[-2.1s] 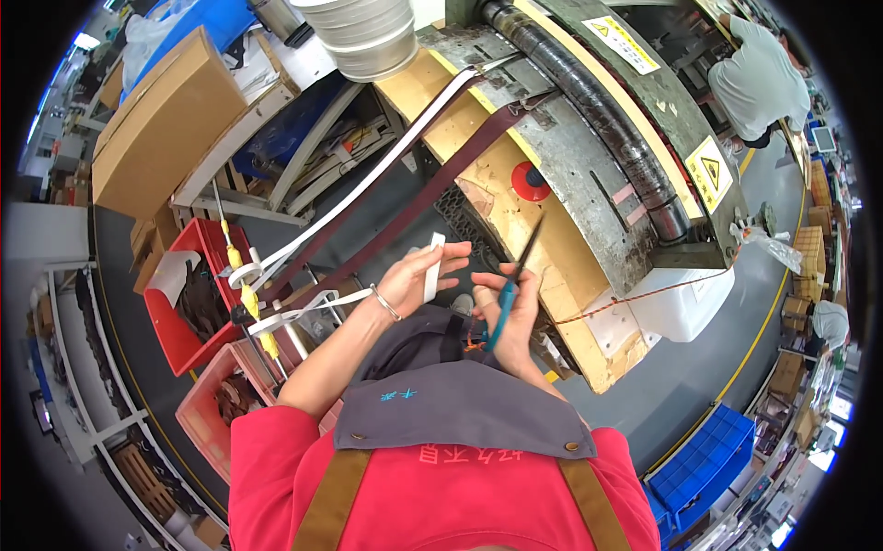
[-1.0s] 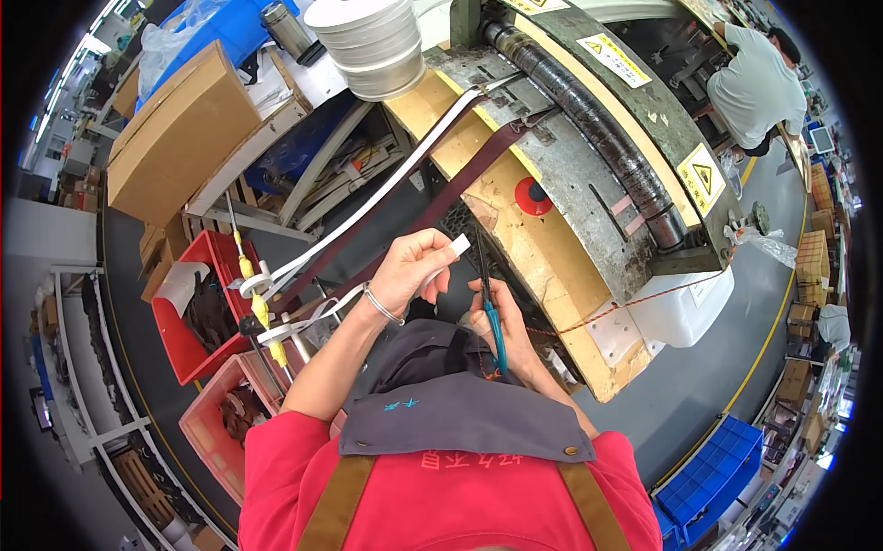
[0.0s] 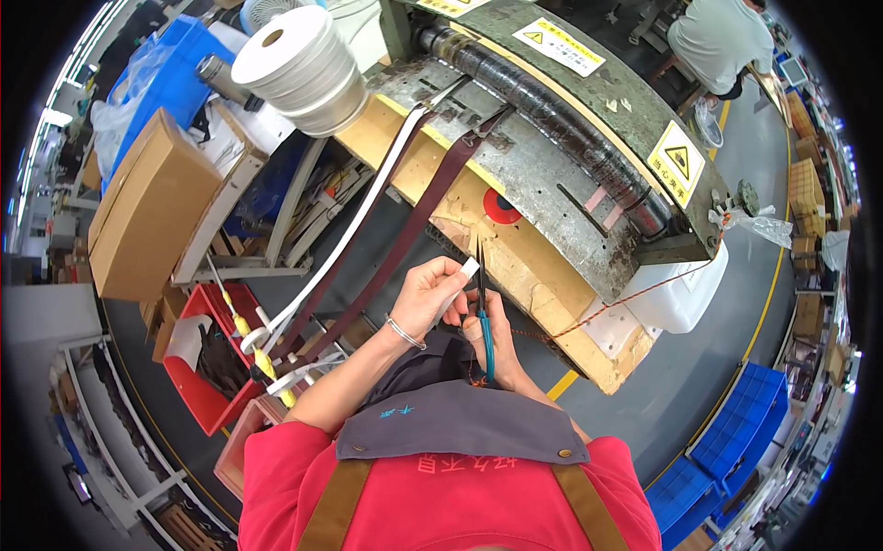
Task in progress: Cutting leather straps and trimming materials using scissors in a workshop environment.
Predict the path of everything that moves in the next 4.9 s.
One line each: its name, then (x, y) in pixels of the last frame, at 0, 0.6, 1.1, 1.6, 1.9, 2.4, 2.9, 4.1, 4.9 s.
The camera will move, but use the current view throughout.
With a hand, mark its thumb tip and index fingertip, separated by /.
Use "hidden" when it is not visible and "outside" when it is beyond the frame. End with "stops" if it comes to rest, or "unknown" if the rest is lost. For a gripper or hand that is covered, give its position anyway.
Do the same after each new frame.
teal-handled scissors: (483, 314) (482, 304) (485, 300) (484, 288) (494, 219) (488, 199) (488, 240) (480, 221) (510, 163)
white tape strip: (450, 292) (455, 275) (458, 270) (430, 183) (426, 209) (424, 193) (451, 169) (385, 239) (476, 153)
left hand: (463, 272)/(468, 280) (470, 260)/(471, 268) (473, 256)/(472, 266) (449, 161)/(446, 173) (455, 186)/(457, 193) (432, 182)/(434, 192) (452, 163)/(448, 176) (468, 158)/(460, 156) (473, 160)/(469, 149)
right hand: (464, 318)/(473, 295) (462, 303)/(473, 285) (463, 300)/(475, 289) (468, 288)/(471, 284) (463, 218)/(489, 203) (455, 203)/(475, 191) (468, 243)/(474, 238) (453, 240)/(467, 217) (515, 138)/(494, 165)

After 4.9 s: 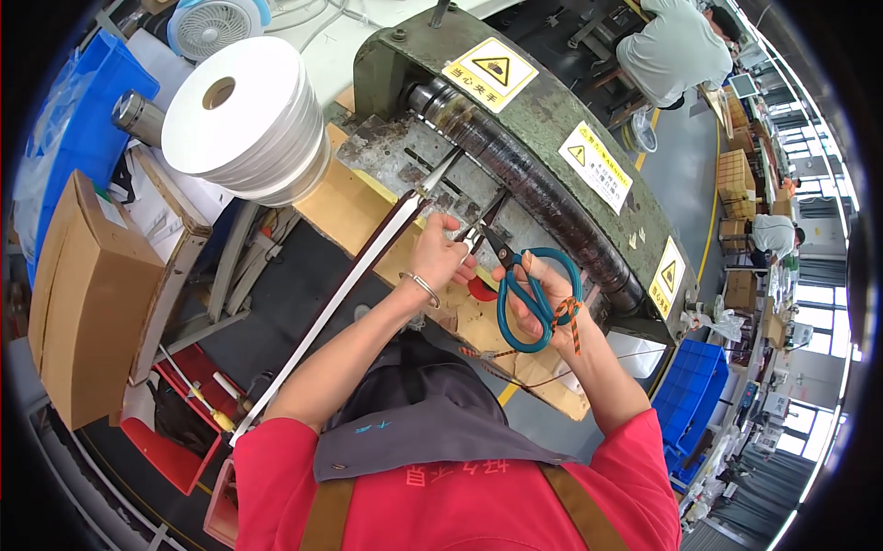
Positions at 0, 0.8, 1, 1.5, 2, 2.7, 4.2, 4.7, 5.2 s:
teal-handled scissors: (521, 278) (505, 259) (513, 246) (513, 237) (517, 240) (498, 368) (511, 339) stops
white tape strip: (465, 236) (512, 241) (516, 243) (522, 254) (522, 259) (451, 293) (398, 313) stops
white tape strip: (335, 303) (335, 303) (335, 303) (335, 303) (335, 303) (335, 303) (335, 303) (335, 303) (313, 333)
left hand: (464, 247)/(455, 228) (474, 249)/(465, 235) (473, 249)/(466, 234) (475, 254)/(470, 240) (474, 252)/(470, 239) (411, 311)/(414, 314) (350, 265)/(343, 249) (314, 295)/(319, 285) (285, 399)/(273, 387)
right hand: (530, 253)/(502, 274) (514, 224)/(494, 246) (521, 211)/(501, 234) (523, 201)/(505, 230) (520, 205)/(500, 231) (494, 385)/(507, 361) (554, 59)/(565, 48) (524, 139)/(540, 113) (395, 398)/(394, 388)

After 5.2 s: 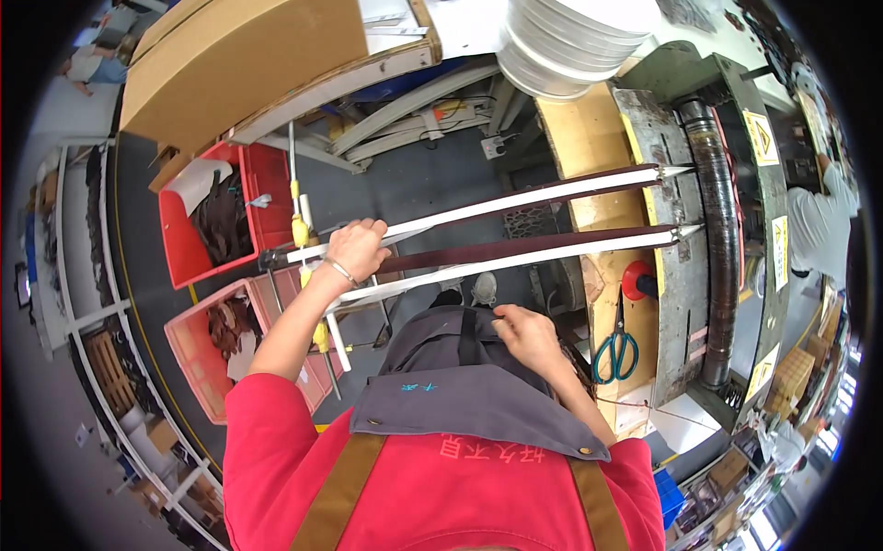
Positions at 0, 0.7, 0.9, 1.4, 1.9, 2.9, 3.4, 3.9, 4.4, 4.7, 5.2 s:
white tape strip: (483, 266) (492, 226) (503, 222) (478, 216) (479, 222) (491, 156) (487, 166) (492, 174) stops
white tape strip: (462, 214) (478, 208) (492, 211) (486, 208) (484, 205) (518, 175) (515, 182) (504, 192) (501, 200) stops
left hand: (382, 253)/(379, 234) (371, 290)/(363, 286) (362, 275)/(353, 274) (287, 257)/(292, 275) (288, 267)/(291, 283) (262, 230)/(268, 245) (272, 231)/(276, 244) (272, 238)/(278, 250) (277, 237)/(282, 249) stops
right hand: (500, 322)/(501, 313) (452, 331)/(451, 314) (549, 318)/(553, 307) (605, 230)/(620, 210) (588, 220)/(613, 200) (575, 238)/(606, 223) (579, 248)/(603, 230) (601, 244)/(602, 239) (611, 245)/(607, 239) stops

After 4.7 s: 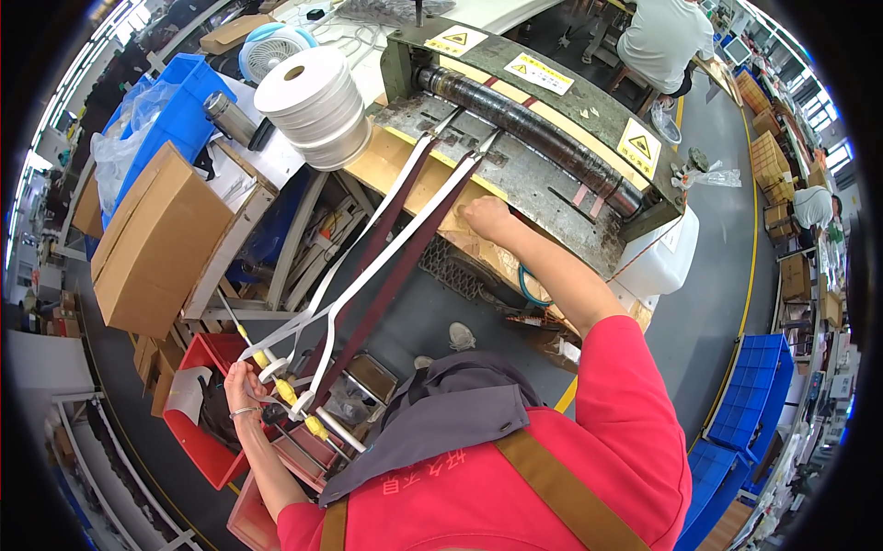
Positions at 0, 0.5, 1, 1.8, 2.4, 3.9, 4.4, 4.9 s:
teal-handled scissors: (527, 280) (527, 280) (526, 266) (595, 287) stops
right hand: (474, 216)/(473, 215) (473, 214)/(469, 213) (546, 288)/(547, 277) (523, 246)/(530, 235) (510, 243)/(522, 235) (521, 247)/(524, 241) (493, 231)/(495, 228) (491, 230)/(490, 226)

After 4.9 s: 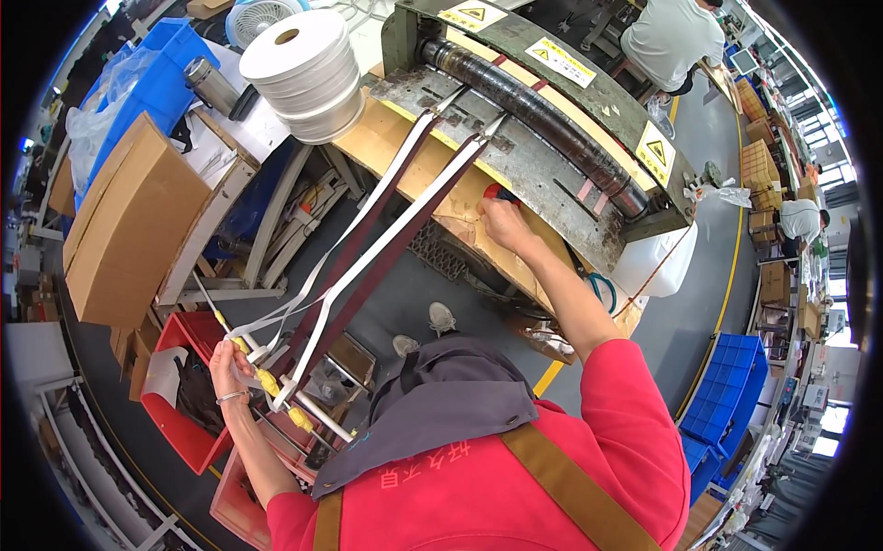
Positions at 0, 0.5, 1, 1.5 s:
right hand: (486, 216)/(485, 212) (484, 215)/(484, 213) (467, 191)/(460, 177) (460, 187)/(458, 183)

